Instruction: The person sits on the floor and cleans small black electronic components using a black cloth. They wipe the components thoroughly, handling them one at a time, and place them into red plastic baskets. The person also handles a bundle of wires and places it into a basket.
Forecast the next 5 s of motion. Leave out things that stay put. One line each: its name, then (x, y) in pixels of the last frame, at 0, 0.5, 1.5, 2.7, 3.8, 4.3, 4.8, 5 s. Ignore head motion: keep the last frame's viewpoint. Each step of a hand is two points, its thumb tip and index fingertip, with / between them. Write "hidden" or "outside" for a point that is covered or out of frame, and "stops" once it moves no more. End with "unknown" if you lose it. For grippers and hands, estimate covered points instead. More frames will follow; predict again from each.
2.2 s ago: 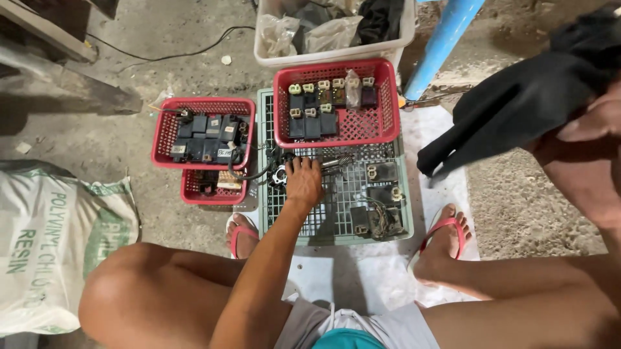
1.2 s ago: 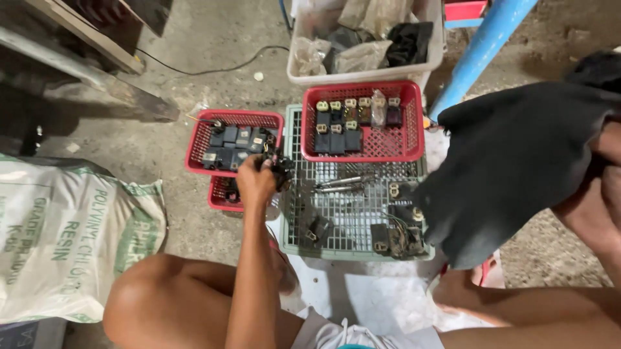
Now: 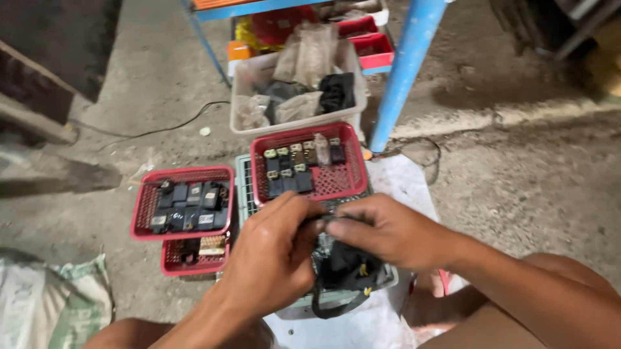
black cloth: (349, 264) (355, 210) (325, 221) (352, 223) (358, 269) (372, 262) (384, 254) (410, 246)
black wire bundle with switch parts: (328, 250) (281, 247) (267, 210) (268, 235) (276, 271) (275, 248) (228, 244) (197, 219)
left hand: (312, 231)/(323, 221) (295, 206)/(306, 216) (247, 160)/(263, 169) (320, 235)/(315, 226) (323, 272)/(321, 273) (308, 245)/(313, 257) (255, 220)/(266, 228) (192, 199)/(208, 209)
right hand: (337, 231)/(346, 250) (378, 167)/(362, 198) (337, 248)/(316, 179) (345, 237)/(338, 214) (363, 259)/(344, 278) (378, 256)/(380, 282) (390, 236)/(383, 256) (401, 233)/(408, 260)

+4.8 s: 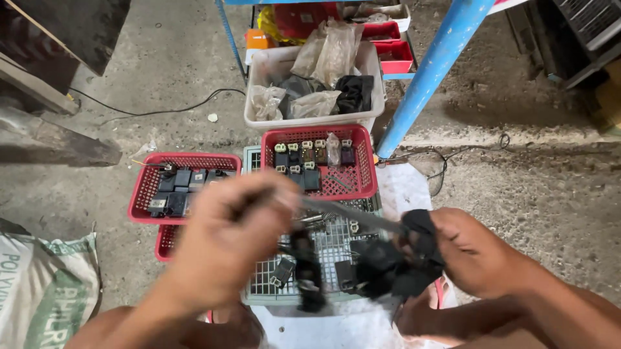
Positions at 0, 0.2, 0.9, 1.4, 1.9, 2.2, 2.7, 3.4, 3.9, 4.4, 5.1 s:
black cloth: (409, 258) (435, 253) (338, 175) (333, 203) (334, 213) (326, 198) (382, 207) (359, 267) (361, 265) (319, 253) (328, 258)
black wire bundle with switch parts: (309, 233) (282, 200) (305, 164) (297, 167) (291, 173) (290, 172) (281, 177) stops
black module with white connector: (282, 270) (282, 270) (282, 270) (282, 270) (282, 270) (282, 270) (276, 280) (326, 255) (308, 254) (277, 274) (305, 274)
left hand: (288, 208)/(299, 217) (224, 179)/(240, 190) (286, 105)/(295, 112) (287, 128)/(292, 133) (286, 158)/(283, 150) (288, 149)/(280, 140) (285, 253)/(277, 248) (328, 268)/(317, 241) (311, 269)/(295, 240) (319, 277)/(311, 250) (324, 275)/(317, 237)
right hand: (419, 240)/(407, 260) (428, 239)/(431, 267) (340, 160)/(338, 171) (317, 165)/(320, 176) (308, 182)/(316, 183) (319, 169)/(323, 173) (407, 192)/(411, 198) (341, 242)/(349, 209) (390, 234)/(375, 227) (340, 251)/(343, 211) (343, 244)/(331, 231)

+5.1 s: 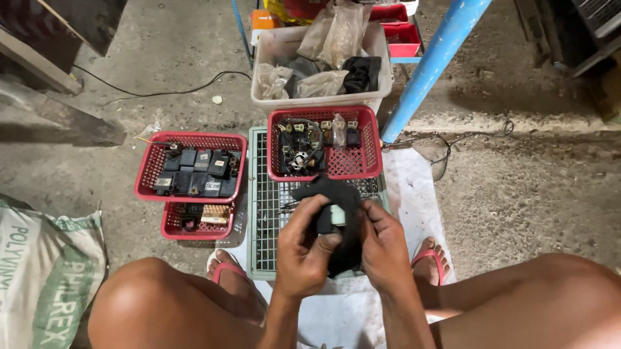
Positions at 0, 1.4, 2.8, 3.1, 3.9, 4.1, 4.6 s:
black cloth: (342, 228) (319, 220) (320, 231) (319, 224) (316, 232) (317, 225) (312, 233)
black module with white connector: (331, 219) (297, 209) (288, 215) (296, 213) (301, 215) (295, 214) (294, 215)
left hand: (340, 236)/(333, 203) (278, 220)/(294, 192) (267, 213)/(291, 184) (282, 217)/(299, 192) (286, 214)/(306, 193) (284, 213)/(301, 192) (284, 217)/(300, 194)
right hand: (356, 214)/(344, 203) (309, 247)/(311, 230) (332, 242)/(331, 220) (310, 250)/(311, 240) (331, 243)/(326, 228) (318, 247)/(313, 234) (314, 245)/(311, 228)

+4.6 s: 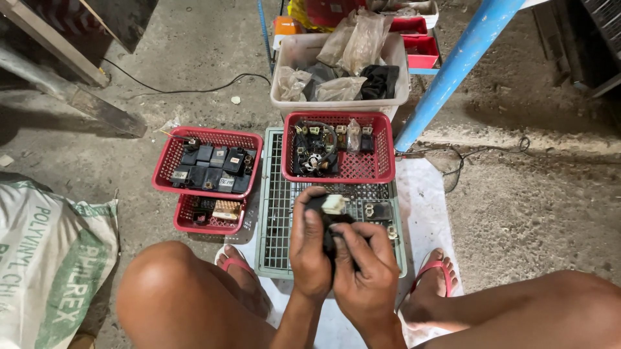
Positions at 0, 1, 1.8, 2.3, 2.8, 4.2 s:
black cloth: (336, 231) (356, 224) (354, 222) (358, 218) (358, 221) (381, 185)
black module with white connector: (328, 209) (339, 201) (335, 200) (334, 200) (330, 198) (356, 159)
left hand: (311, 212)/(326, 192) (326, 208)/(335, 183) (317, 203)/(334, 184) (317, 203)/(332, 183) (310, 201)/(324, 180) (334, 160)/(353, 137)
right hand: (338, 243)/(336, 226) (342, 238)/(338, 216) (334, 238)/(331, 211) (342, 239)/(333, 213) (343, 241)/(333, 216) (348, 219)/(354, 170)

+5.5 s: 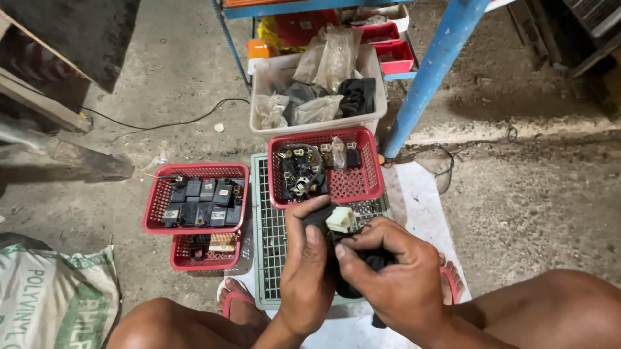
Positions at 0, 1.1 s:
left hand: (313, 229)/(329, 200) (294, 210)/(324, 185)
right hand: (344, 257)/(351, 257) (358, 248)/(359, 240)

